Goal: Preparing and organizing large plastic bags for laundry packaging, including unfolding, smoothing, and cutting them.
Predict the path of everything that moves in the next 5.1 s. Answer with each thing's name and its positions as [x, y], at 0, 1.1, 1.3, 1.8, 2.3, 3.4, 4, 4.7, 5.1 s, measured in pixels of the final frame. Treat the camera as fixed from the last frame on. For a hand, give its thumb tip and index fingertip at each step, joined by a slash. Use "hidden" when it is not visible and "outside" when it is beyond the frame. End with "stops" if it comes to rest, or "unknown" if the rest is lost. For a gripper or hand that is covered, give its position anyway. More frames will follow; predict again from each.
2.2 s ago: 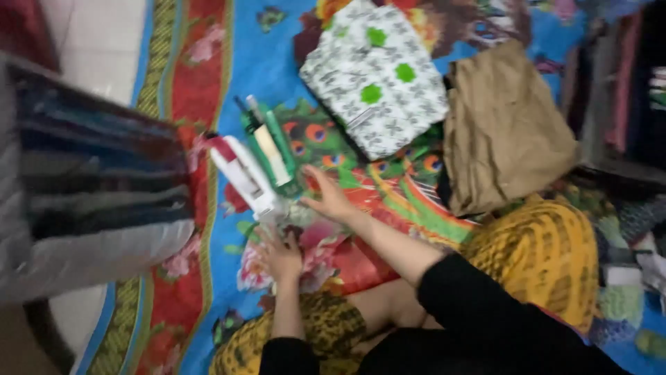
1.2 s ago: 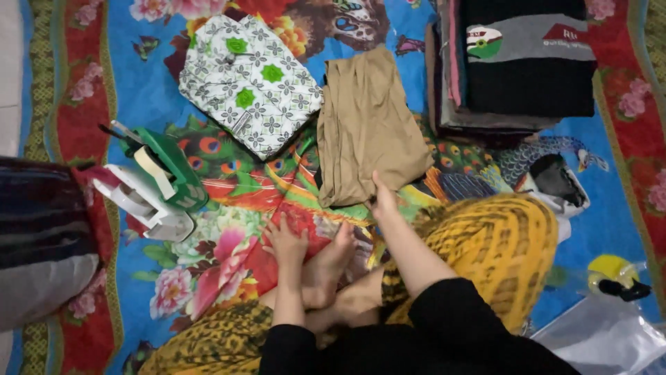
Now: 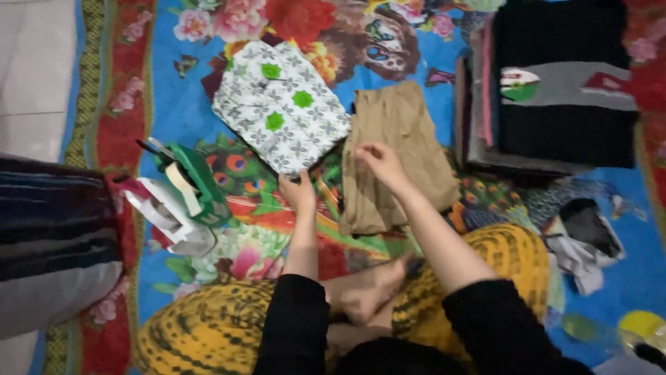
folded tan clothes: [401, 156] [401, 156] [401, 156] [401, 156] [401, 156] [401, 156] [408, 165] [496, 36] [641, 40]
folded clothes with white and green floral shirt: [281, 106] [261, 134] [287, 151] outside [628, 58] [647, 48] outside stops
left hand: [304, 173]/[283, 174] [233, 163]/[239, 169] [238, 157]/[243, 166] outside [524, 103]/[489, 110] [551, 70]/[551, 47] [400, 155]/[374, 171] [447, 2]/[440, 6] outside
right hand: [356, 152]/[358, 147] [290, 134]/[299, 146] [332, 125]/[342, 144] outside outside [625, 64]/[644, 53] [438, 145]/[447, 163] outside/[602, 17] outside

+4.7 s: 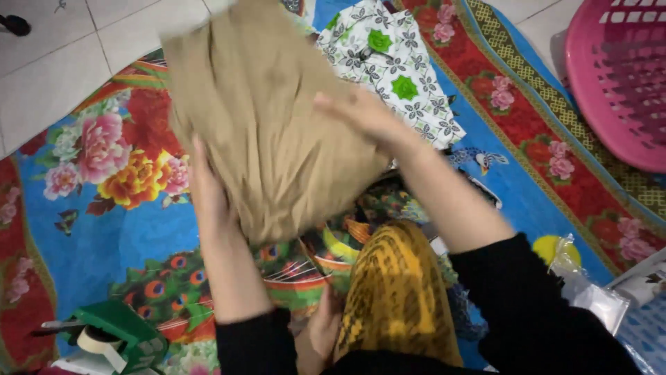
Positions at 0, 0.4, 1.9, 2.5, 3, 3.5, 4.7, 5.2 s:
folded tan clothes: [273, 120] [389, 68] [370, 93] [357, 112] stops
gray and white socks: [470, 216] [470, 216] [470, 216] [462, 203] [491, 186] [492, 192] stops
stack of clear plastic bags: [593, 302] [593, 302] [593, 302] [593, 302] [593, 302] [556, 358] [518, 350] [518, 350]
left hand: [193, 137]/[205, 127] [321, 26]/[320, 31] [435, 123]/[429, 108] [443, 229]/[453, 221] [470, 225]/[479, 218] [554, 370]/[554, 355] outside/[646, 359] [612, 373]/[620, 368]
right hand: [305, 98]/[316, 94] [447, 0]/[430, 22] [468, 121]/[468, 110] [440, 251]/[453, 222] [483, 208]/[497, 201] outside outside outside

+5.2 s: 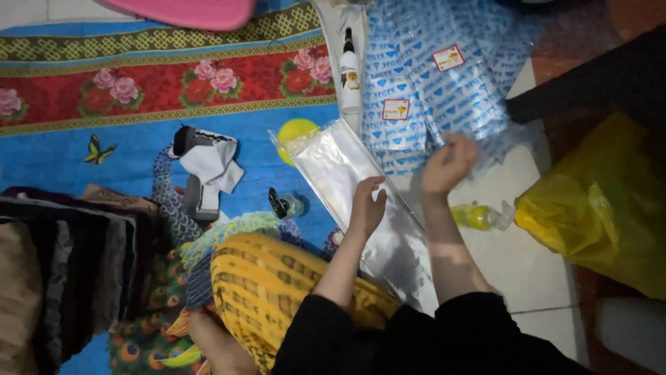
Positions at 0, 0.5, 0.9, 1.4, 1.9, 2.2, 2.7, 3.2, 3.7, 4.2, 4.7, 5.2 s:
blue-printed plastic bag pack: [458, 78] [457, 84] [456, 81] [448, 57] [441, 58] [446, 47] [446, 47] [446, 47] [446, 47] [424, 66] [451, 76] hidden
blue-printed plastic bag pack: [476, 76] [476, 76] [476, 76] [476, 76] [481, 88] [495, 88] [463, 140] [386, 125] [356, 151] [351, 161] [356, 165] [356, 165]
left hand: [383, 190]/[384, 177] [378, 193]/[381, 182] [385, 184]/[390, 174] [431, 137]/[429, 157] [398, 165]/[372, 156] [400, 161]/[398, 149] [420, 145]/[409, 114] [359, 138]/[329, 106] [356, 170]/[347, 157] [369, 188]/[363, 175] [352, 146]/[371, 149] [324, 196]/[316, 149]
right hand: [449, 142]/[444, 136] [413, 146]/[424, 144] [482, 135]/[493, 135] [453, 145]/[456, 149] [471, 141]/[473, 151] [498, 102]/[502, 102] [553, 244]/[581, 250] [485, 206]/[477, 180] [412, 175]/[415, 185] [418, 141]/[425, 143] [464, 124]/[514, 118] [401, 315]/[431, 276]

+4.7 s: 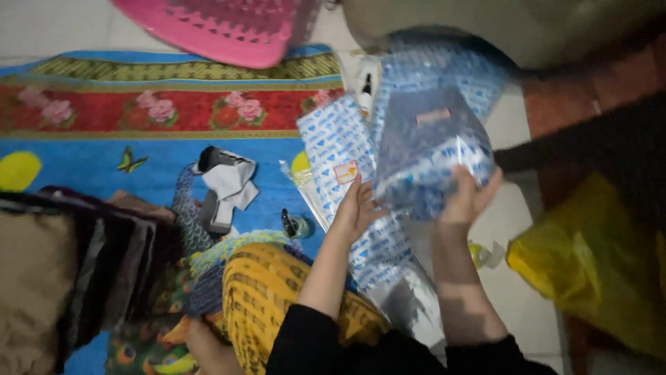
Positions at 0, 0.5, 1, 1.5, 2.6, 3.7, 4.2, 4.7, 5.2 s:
blue-printed plastic bag pack: [429, 141] [348, 318] outside outside outside outside outside outside outside
left hand: [357, 179]/[374, 184] [331, 219]/[328, 180] outside outside outside outside outside outside outside
right hand: [453, 170]/[495, 168] [390, 338]/[420, 303] [313, 313]/[316, 281] [185, 370]/[182, 372] [178, 367]/[176, 360] outside [331, 226]/[326, 221] unknown

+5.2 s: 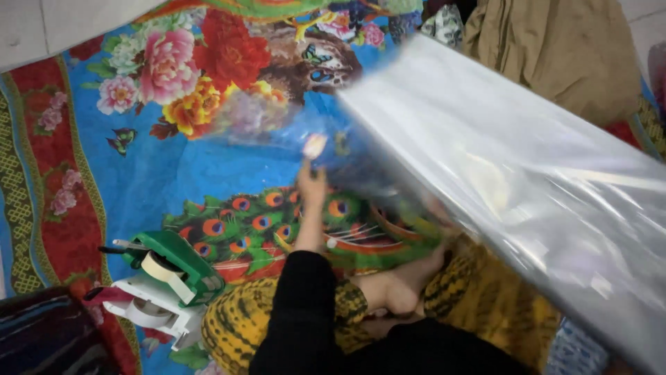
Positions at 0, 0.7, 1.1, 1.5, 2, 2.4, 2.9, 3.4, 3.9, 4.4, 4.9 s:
blue-printed plastic bag pack: [297, 130] [264, 105] stops
stack of clear plastic bags: hidden [339, 168] [335, 169] [337, 165] [346, 168] [354, 170] [344, 170] stops
single large clear plastic bag: hidden hidden hidden [387, 127] [419, 145] [398, 140] [319, 196] [346, 155] [312, 186] [263, 196] [283, 187]
left hand: [318, 167]/[298, 161] [323, 199]/[314, 186] [330, 190]/[333, 176] [374, 193]/[359, 184] [375, 204]/[358, 190] [359, 186]/[344, 160] [296, 200]/[292, 184] [321, 146]/[327, 133] [267, 172]/[278, 162] [190, 209]/[192, 205] [277, 208]/[234, 191]

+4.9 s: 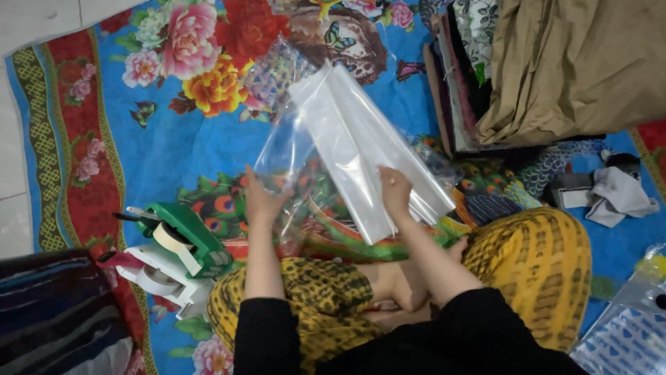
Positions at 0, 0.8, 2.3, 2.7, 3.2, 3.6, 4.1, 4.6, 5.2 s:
stack of clear plastic bags: [366, 154] [361, 150] [359, 150] [350, 150] [355, 151] [349, 150] stops
single large clear plastic bag: [297, 167] [290, 174] [285, 185] [279, 187] [285, 184] [283, 183] [294, 183] [311, 170] [284, 171]
left hand: [289, 187]/[247, 167] [185, 177]/[191, 171] [372, 213]/[347, 195] [373, 202]/[349, 185] [395, 206]/[368, 196] [377, 195]/[371, 198] [364, 185]/[346, 176] [265, 194]/[249, 188] [320, 186]/[299, 170]
right hand: [381, 167]/[382, 167] [423, 136]/[424, 131] [413, 179]/[433, 184] [394, 187]/[397, 194] [420, 178]/[406, 188] [400, 201]/[403, 190] [431, 189]/[431, 184] [444, 174]/[457, 164] [431, 164]/[439, 159]

